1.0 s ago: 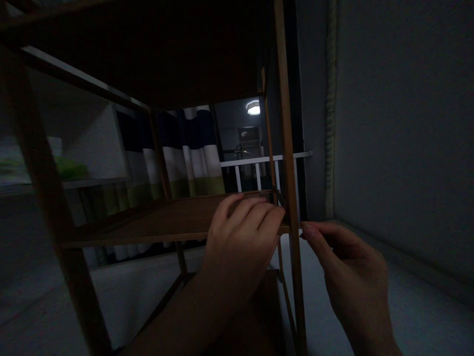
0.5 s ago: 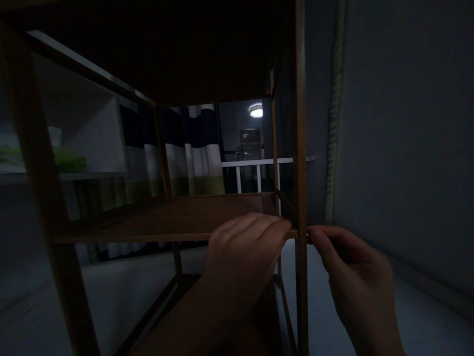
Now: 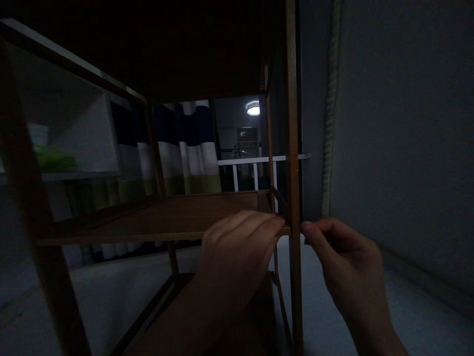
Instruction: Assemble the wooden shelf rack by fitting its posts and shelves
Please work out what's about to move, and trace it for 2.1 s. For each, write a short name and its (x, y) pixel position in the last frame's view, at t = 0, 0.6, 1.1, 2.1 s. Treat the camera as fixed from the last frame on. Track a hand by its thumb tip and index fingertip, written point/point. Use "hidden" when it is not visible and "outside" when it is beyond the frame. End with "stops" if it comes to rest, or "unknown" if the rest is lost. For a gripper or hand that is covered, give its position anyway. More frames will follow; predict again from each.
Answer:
right hand: (300, 225)/(302, 241) (300, 220)/(309, 249) (301, 232)/(302, 227) (312, 222)/(304, 241)

